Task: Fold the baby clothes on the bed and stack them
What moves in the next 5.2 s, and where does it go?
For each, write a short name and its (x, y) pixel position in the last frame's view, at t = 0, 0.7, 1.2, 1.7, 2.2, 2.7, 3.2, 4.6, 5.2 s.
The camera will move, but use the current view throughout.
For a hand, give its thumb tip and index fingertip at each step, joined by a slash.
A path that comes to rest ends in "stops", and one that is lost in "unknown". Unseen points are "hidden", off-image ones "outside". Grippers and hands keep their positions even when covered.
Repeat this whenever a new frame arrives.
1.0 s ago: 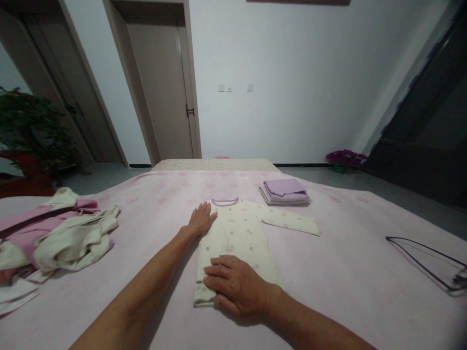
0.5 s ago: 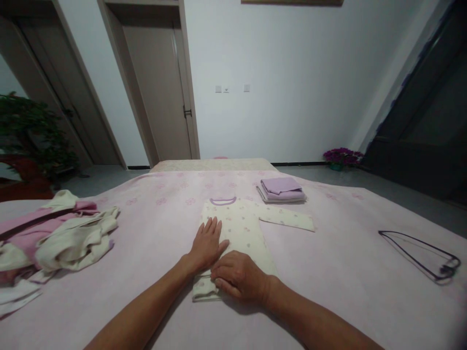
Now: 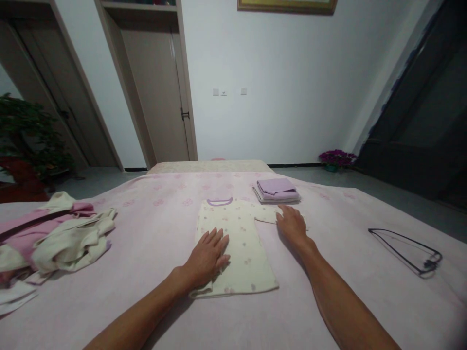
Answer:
cream patterned baby shirt with purple collar: (232, 238) (233, 239) (231, 241) (228, 241) (222, 242) (222, 235) (222, 232) (221, 235) (223, 236)
left hand: (226, 256)/(228, 238) (233, 232)/(235, 226) (225, 218)/(225, 209) (209, 196)/(207, 188) (204, 188)/(203, 181) (233, 237)/(241, 233) (234, 246)/(241, 244) (241, 266)/(242, 262) (215, 217)/(217, 217)
right hand: (280, 213)/(279, 206) (285, 208)/(288, 199) (260, 225)/(259, 220) unknown

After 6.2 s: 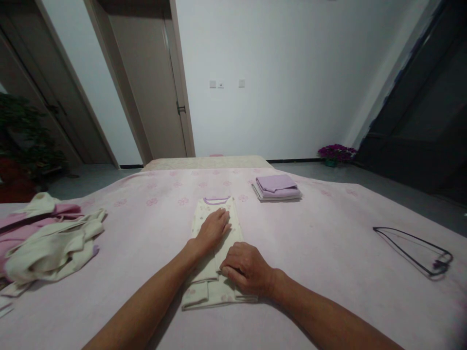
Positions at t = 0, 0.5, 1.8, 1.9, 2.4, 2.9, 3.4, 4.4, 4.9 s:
left hand: (228, 225)/(228, 214) (235, 250)/(238, 231) (196, 304)/(210, 290) (199, 305)/(207, 302) (192, 285)/(201, 281) (199, 287)/(205, 287) (198, 286)/(208, 280) (186, 275)/(194, 270) (188, 276)/(194, 258)
right hand: (224, 269)/(226, 275) (228, 213)/(227, 203) (241, 274)/(234, 265) (246, 277)/(242, 277) (242, 283)/(234, 276) (238, 274)/(239, 277) (242, 275)/(237, 278) (247, 267)/(233, 260) (241, 266)/(232, 260)

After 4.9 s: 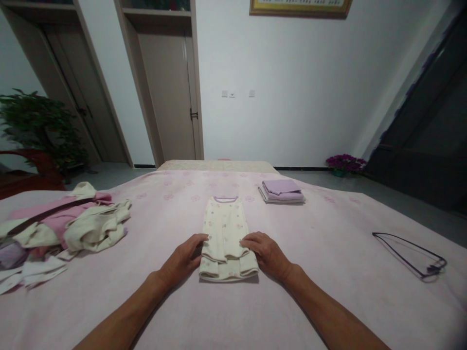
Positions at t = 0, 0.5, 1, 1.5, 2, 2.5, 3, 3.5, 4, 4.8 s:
left hand: (204, 256)/(209, 241) (196, 257)/(203, 258) (200, 261)/(204, 251) (201, 265)/(205, 254) (204, 263)/(205, 260) (220, 271)/(228, 263) (216, 267)/(226, 258) (197, 256)/(205, 252) (203, 254)/(208, 252) (202, 246)/(204, 249)
right hand: (248, 251)/(240, 246) (252, 248)/(242, 245) (228, 263)/(227, 263) (225, 263)/(227, 264) (230, 255)/(228, 257) (235, 259)/(232, 255) (247, 255)/(237, 257) (256, 249)/(248, 248) (250, 251)/(240, 247) (247, 244)/(241, 243)

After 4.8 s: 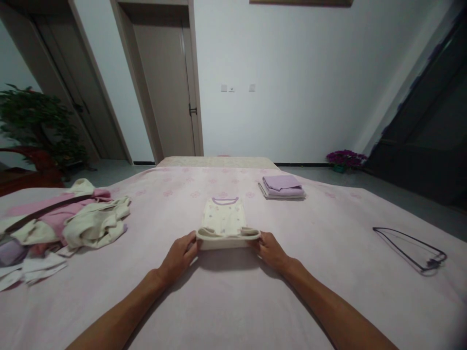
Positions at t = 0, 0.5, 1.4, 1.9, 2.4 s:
left hand: (202, 242)/(205, 245) (202, 226)/(204, 228) (207, 244)/(218, 223) (203, 243)/(214, 233) (204, 242)/(209, 232)
right hand: (248, 239)/(241, 239) (246, 223)/(243, 226) (240, 248)/(236, 221) (251, 245)/(238, 234) (246, 238)/(239, 231)

